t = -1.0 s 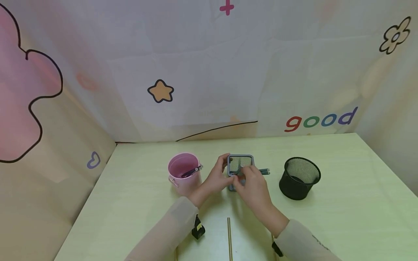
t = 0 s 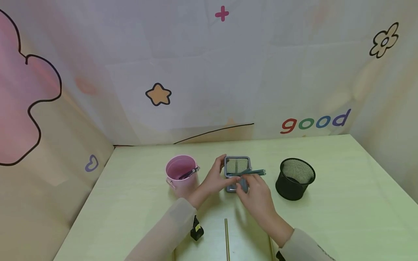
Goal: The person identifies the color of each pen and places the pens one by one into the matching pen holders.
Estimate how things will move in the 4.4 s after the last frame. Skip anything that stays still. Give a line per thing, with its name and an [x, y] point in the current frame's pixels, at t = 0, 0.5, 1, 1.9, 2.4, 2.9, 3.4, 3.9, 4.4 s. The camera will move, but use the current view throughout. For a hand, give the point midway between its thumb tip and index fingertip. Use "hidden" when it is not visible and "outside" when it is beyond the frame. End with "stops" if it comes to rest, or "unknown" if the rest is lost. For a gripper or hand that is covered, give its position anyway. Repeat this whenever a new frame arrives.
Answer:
left hand: [232, 163] [230, 164] [227, 171] [211, 190] [196, 202] [186, 214] [184, 224] [178, 227] [178, 229]
right hand: [240, 178] [244, 181] [257, 181] [282, 172] [290, 168] [294, 168] stops

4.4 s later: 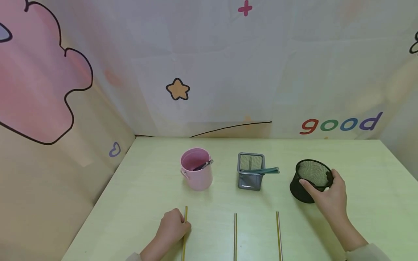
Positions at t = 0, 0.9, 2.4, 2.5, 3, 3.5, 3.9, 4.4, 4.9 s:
yellow pencil: [185, 236] [182, 234] [189, 227] [190, 228] [202, 217] [219, 207] [229, 208] [242, 198] [254, 190]
left hand: [189, 219] [190, 215] [199, 206] [200, 205] [206, 199] [216, 197] [226, 201] [238, 202] [246, 196]

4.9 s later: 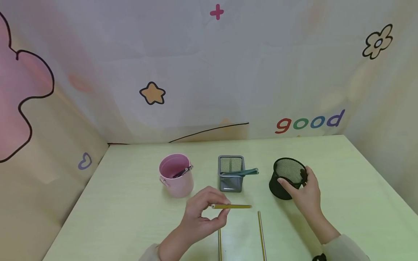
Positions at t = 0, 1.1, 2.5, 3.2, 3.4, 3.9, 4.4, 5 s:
yellow pencil: [231, 207] [261, 186] [287, 185] [287, 183] [285, 179] [286, 179] [285, 177] [283, 177]
left hand: [228, 201] [258, 184] [284, 182] [285, 179] [283, 176] [282, 176] [280, 174] [276, 179]

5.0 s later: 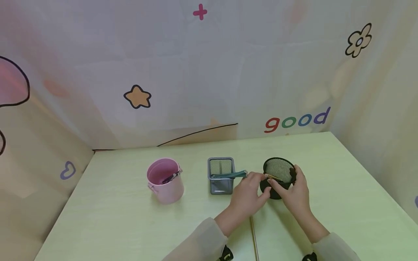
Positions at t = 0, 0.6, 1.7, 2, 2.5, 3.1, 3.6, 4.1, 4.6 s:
yellow pencil: [211, 249] [211, 249] [211, 249] [211, 249] [210, 245] [210, 245] [212, 245] [215, 241] [217, 240]
left hand: [265, 179] [253, 191] [216, 211] [212, 218] [211, 223] [212, 226] [214, 226] [218, 222] [221, 220]

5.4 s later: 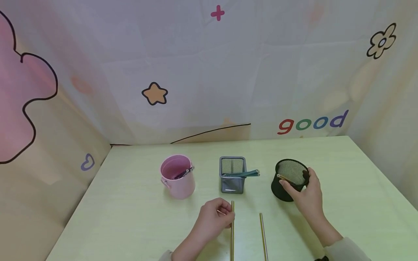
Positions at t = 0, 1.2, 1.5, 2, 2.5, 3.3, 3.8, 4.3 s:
yellow pencil: [233, 232] [244, 209] [247, 204] [254, 194] [270, 190] [283, 186] [286, 187] [287, 185]
left hand: [234, 208] [234, 191] [236, 191] [244, 189] [259, 188] [275, 184] [280, 188] [281, 184]

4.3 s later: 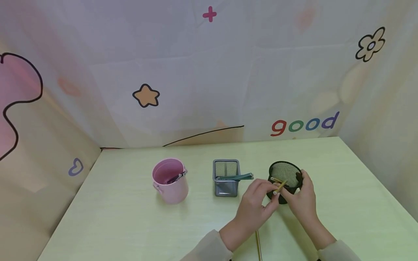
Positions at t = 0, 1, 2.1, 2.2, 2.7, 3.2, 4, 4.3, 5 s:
left hand: [274, 187] [275, 182] [272, 186] [271, 187] [266, 199] [266, 221] [259, 229] [257, 232] [258, 236]

